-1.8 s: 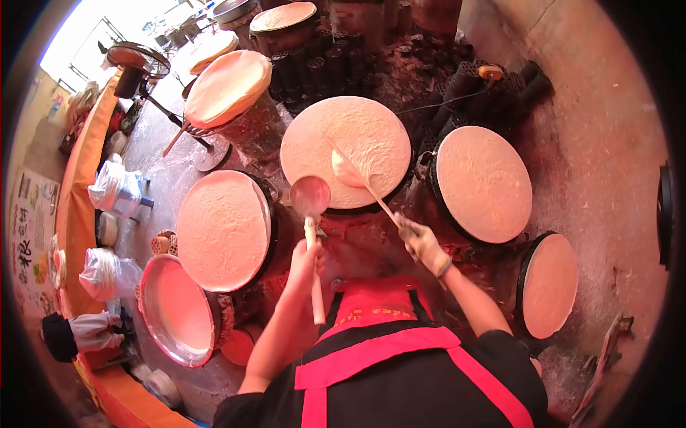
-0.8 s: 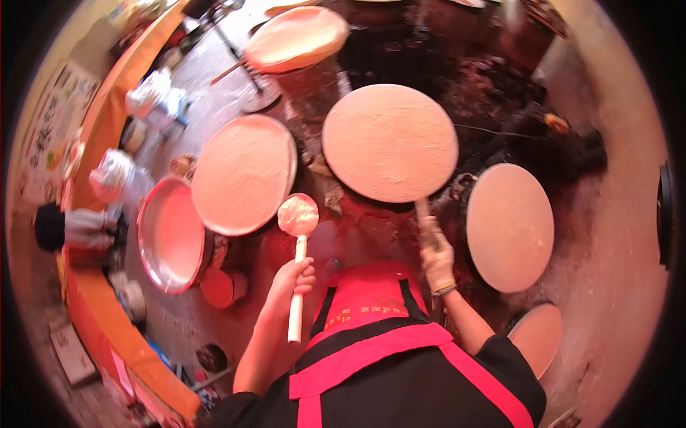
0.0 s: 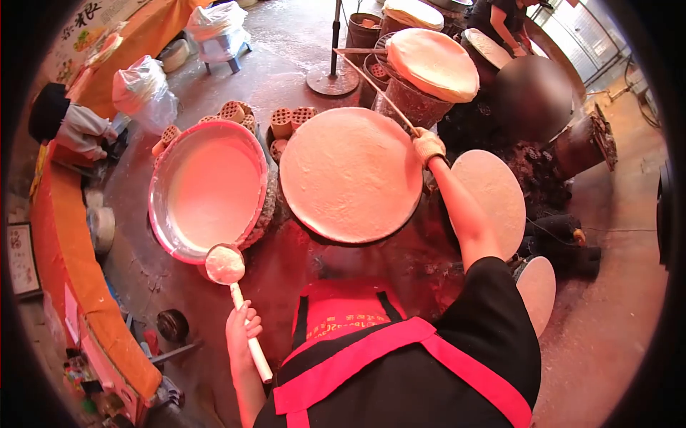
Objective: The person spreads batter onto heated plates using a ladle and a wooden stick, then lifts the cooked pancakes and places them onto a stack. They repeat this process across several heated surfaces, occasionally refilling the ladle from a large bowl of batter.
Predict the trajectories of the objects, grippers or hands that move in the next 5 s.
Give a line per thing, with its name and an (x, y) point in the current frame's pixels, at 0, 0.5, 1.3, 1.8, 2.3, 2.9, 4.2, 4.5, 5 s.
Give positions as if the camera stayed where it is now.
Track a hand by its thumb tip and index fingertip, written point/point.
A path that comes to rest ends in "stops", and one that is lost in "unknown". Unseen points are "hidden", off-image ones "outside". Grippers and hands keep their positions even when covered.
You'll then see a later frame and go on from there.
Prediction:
metal ladle with pale handle: (238, 300) (226, 249) (253, 216) (276, 226) (181, 226) (209, 212) (264, 123) (366, 155) (358, 92)
long flat wooden stick: (386, 98) (378, 100) (381, 11) (425, 82) (292, 147) (213, 213) (293, 123) (406, 201) (402, 201)
large thin round pancake: (352, 174) (353, 176) (434, 54) (435, 63) stops
left hand: (244, 305)/(248, 301) (228, 257)/(235, 254) (255, 225)/(262, 221) (271, 235)/(286, 227) (184, 234)/(180, 222) (210, 212)/(210, 214) (248, 139)/(250, 123) (346, 179)/(344, 164) (366, 108)/(366, 117)
right hand: (416, 135)/(415, 132) (404, 138)/(407, 138) (460, 14)/(461, 12) (462, 93)/(460, 79) (332, 193)/(330, 193) (241, 254)/(233, 229) (337, 213)/(335, 183) (406, 258)/(408, 241) (396, 223)/(401, 212)

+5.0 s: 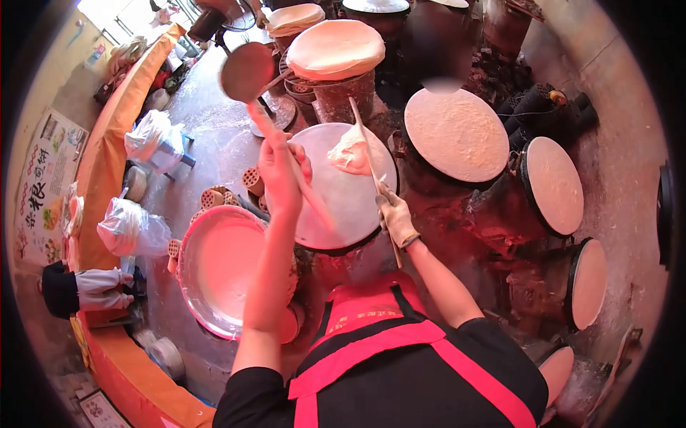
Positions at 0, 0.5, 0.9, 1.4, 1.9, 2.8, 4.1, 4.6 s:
metal ladle with pale handle: (268, 131) (246, 295) (247, 313) (278, 306) (299, 314) (304, 324) (252, 356) (278, 331)
long flat wooden stick: (375, 180) (341, 184) (369, 201) (371, 196) (347, 188) (370, 203) (336, 254) (368, 238)
left hand: (281, 138)/(288, 143) (256, 290)/(256, 299) (260, 310)/(264, 309) (293, 304)/(291, 293) (309, 304)/(306, 297) (322, 319)/(316, 310) (270, 360)/(266, 345) (299, 337)/(296, 321)
right hand: (382, 200)/(381, 189) (339, 196)/(343, 186) (362, 215)/(368, 205) (373, 199)/(369, 196) (382, 188)/(374, 191) (423, 202)/(414, 204) (335, 264)/(338, 250) (376, 254)/(372, 242)

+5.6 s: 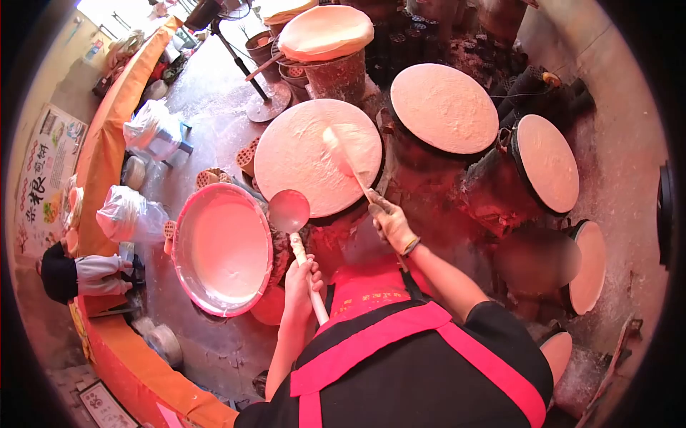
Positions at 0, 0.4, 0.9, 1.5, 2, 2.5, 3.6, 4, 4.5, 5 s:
metal ladle with pale handle: (299, 251) (301, 238) (306, 207) (289, 249) (488, 250) (595, 235) (626, 272) (629, 278) (633, 299) (607, 276)
long flat wooden stick: (362, 184) (354, 178) (341, 199) (359, 240) (551, 274) (594, 237) outside outside outside (587, 311)
large thin round pancake: (587, 267) (587, 267) (587, 267) (587, 267) (587, 267) (588, 269) outside outside stops
left hand: (310, 260)/(311, 256) (310, 242)/(311, 239) (313, 201)/(312, 205) (295, 257)/(291, 260) (480, 249)/(486, 260) (593, 234)/(594, 242) (629, 264)/(628, 269) (630, 276)/(630, 274) (632, 299)/(630, 301) (604, 269)/(605, 271)
right hand: (375, 203)/(372, 194) (382, 204)/(376, 195) (360, 221)/(356, 210) (373, 267)/(374, 255) (525, 304)/(520, 305) (581, 267)/(585, 270) outside outside outside/(533, 426) (572, 309)/(573, 315)

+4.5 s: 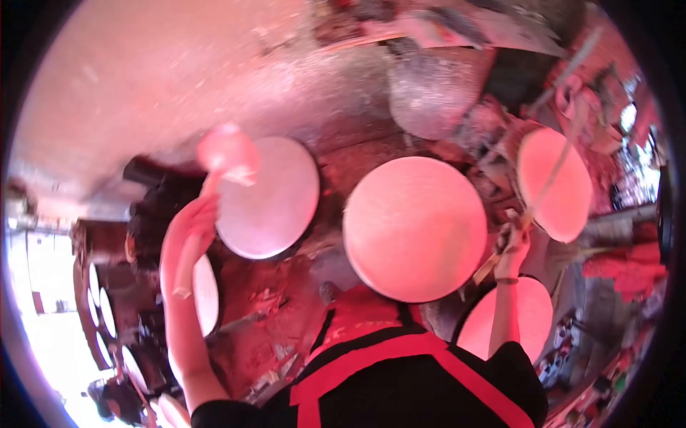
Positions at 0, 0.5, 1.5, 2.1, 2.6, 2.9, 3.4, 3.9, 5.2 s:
metal ladle with pale handle: (209, 193) (247, 177) (185, 275) (203, 292) (213, 303) (212, 308) (231, 331) (213, 310) (199, 343)
long flat wooden stick: (536, 201) (298, 210) (244, 201) (246, 212) (250, 207) (264, 181) (253, 194) (277, 226) (227, 269)
left hand: (208, 199)/(216, 195) (242, 191)/(243, 186) (195, 277)/(196, 280) (212, 290)/(214, 291) (223, 302)/(226, 293) (224, 305)/(226, 295) (242, 327)/(245, 318) (225, 315)/(230, 305) (210, 354)/(211, 344)
right hand: (513, 220)/(508, 220) (298, 264)/(309, 248) (242, 211)/(247, 204) (251, 226)/(256, 218) (263, 218)/(263, 213) (279, 194)/(278, 188) (276, 198)/(276, 196) (285, 239)/(286, 232) (234, 281)/(239, 269)

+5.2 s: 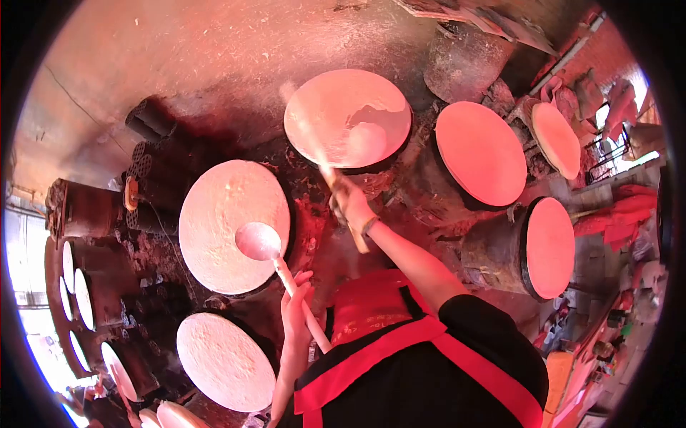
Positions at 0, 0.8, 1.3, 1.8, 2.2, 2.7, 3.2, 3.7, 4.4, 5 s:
metal ladle with pale handle: (284, 275) (354, 230) (353, 212) (348, 212) (334, 174) (331, 160) (326, 246) (440, 247) (549, 243) (546, 200)
long flat wooden stick: (327, 171) (411, 126) (395, 146) (399, 136) (403, 153) (412, 156) (391, 178) (508, 201) (535, 239) (648, 172)
large thin round pancake: (550, 247) (550, 247) (550, 247) (550, 247) (550, 247) (550, 247) (550, 247) (550, 247) (554, 247) (614, 179)
left hand: (306, 288)/(304, 274) (375, 236)/(370, 227) (368, 217)/(369, 217) (355, 216)/(357, 216) (342, 173)/(342, 177) (334, 158)/(338, 163) (331, 249)/(334, 249) (439, 255)/(440, 255) (550, 246)/(548, 246) (547, 203)/(545, 206)
right hand: (342, 181)/(340, 174) (426, 140)/(416, 138) (402, 155)/(397, 148) (402, 144)/(397, 140) (420, 180)/(414, 172) (411, 171)/(407, 162) (405, 218)/(405, 203) (515, 245)/(518, 243) (545, 267)/(548, 266) (642, 172)/(641, 170)

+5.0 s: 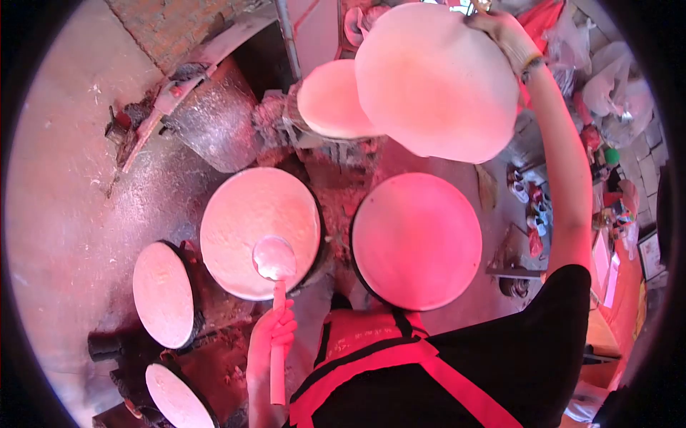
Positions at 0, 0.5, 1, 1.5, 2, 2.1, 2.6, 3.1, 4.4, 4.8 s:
metal ladle with pale handle: (279, 302) (223, 252) (307, 379) outside outside outside outside hidden (506, 273) (483, 234)
long flat wooden stick: (479, 13) (410, 91) (326, 179) outside outside outside outside hidden (514, 219) (492, 234)
large thin round pancake: (436, 83) (353, 98) stops
left hand: (278, 309)/(288, 302) (225, 257)/(233, 253) (310, 386)/(313, 376) outside outside outside outside unknown
right hand: (467, 26)/(462, 25) (391, 112)/(390, 114) (351, 236)/(350, 233) outside outside outside outside outside (532, 242)/(522, 228) (505, 264)/(501, 250)

